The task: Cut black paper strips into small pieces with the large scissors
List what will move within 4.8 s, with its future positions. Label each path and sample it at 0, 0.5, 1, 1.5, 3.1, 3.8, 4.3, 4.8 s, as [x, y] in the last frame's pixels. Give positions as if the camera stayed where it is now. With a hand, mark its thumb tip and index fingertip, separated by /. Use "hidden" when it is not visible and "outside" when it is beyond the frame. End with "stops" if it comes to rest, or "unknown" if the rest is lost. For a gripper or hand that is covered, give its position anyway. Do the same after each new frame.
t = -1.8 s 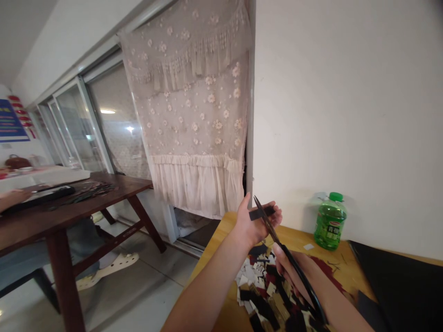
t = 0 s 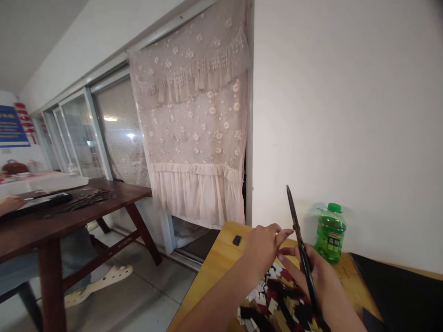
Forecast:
large black scissors: [300, 243] [301, 244] [298, 245] [324, 242] hidden [336, 244] hidden hidden
black paper strip: hidden hidden hidden [285, 236] [297, 238] [297, 244] [251, 218] hidden
left hand: [288, 232]/[291, 239] [283, 223]/[290, 240] [288, 226]/[288, 236] [296, 237]/[292, 244] [304, 252]/[297, 232] [303, 257]/[300, 239] [257, 223]/[252, 221] [241, 238]/[237, 234]
right hand: [280, 253]/[284, 254] [276, 253]/[284, 256] [279, 253]/[290, 259] [296, 247]/[306, 254] unknown

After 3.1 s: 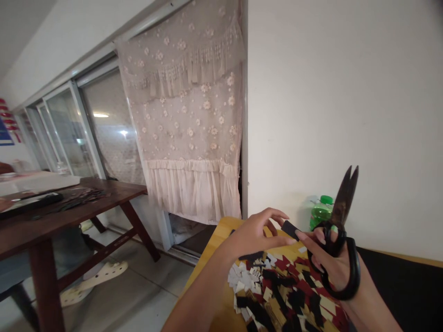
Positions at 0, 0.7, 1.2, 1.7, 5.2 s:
black paper strip: [290, 230] [290, 235] [246, 212] hidden hidden
left hand: [297, 242]/[291, 224] [296, 247]/[293, 231] [252, 217]/[248, 215] [237, 232]/[233, 228] [248, 252]/[255, 240]

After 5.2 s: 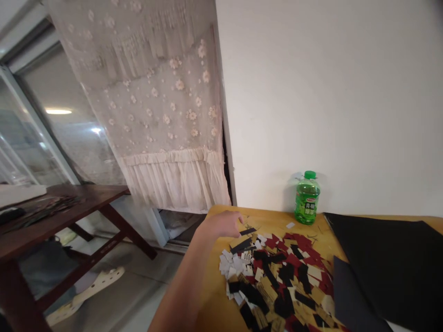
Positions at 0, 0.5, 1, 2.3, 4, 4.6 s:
large black scissors: hidden hidden [343, 201] [337, 212] [252, 241] [253, 233]
black paper strip: [248, 231] [246, 218] [260, 214] [262, 223] [202, 187] [231, 197]
left hand: [236, 239]/[243, 225] [239, 229]/[244, 215] [253, 224]/[254, 215] [239, 184]/[263, 193] [187, 173]/[198, 180] [216, 177]/[228, 187]

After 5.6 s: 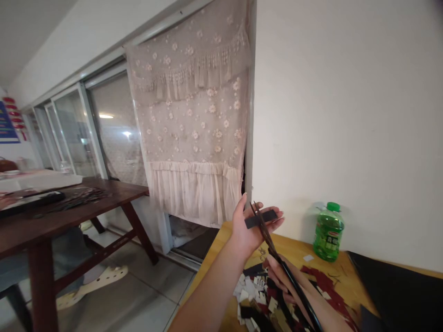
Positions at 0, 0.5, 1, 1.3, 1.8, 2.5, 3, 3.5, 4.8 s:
left hand: [246, 196]/[260, 207] [246, 195]/[261, 206] [246, 195]/[261, 207] [246, 195]/[261, 207] [246, 196]/[260, 207] [247, 198]/[260, 209] [247, 201]/[258, 211] [247, 210]/[253, 212] unknown

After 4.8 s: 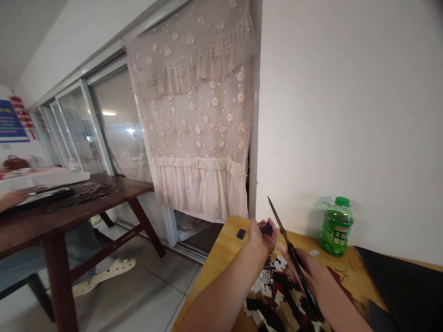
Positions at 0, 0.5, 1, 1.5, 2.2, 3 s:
large black scissors: [289, 245] [339, 238] [322, 236] [309, 239] [324, 235] [344, 232]
black paper strip: hidden [275, 228] [285, 244] [283, 252] [292, 240] [301, 232]
right hand: [277, 246]/[289, 268] [295, 236]/[305, 245] [289, 240]/[308, 246] [283, 254]/[302, 248] [293, 240]/[315, 244] [306, 233]/[327, 243]

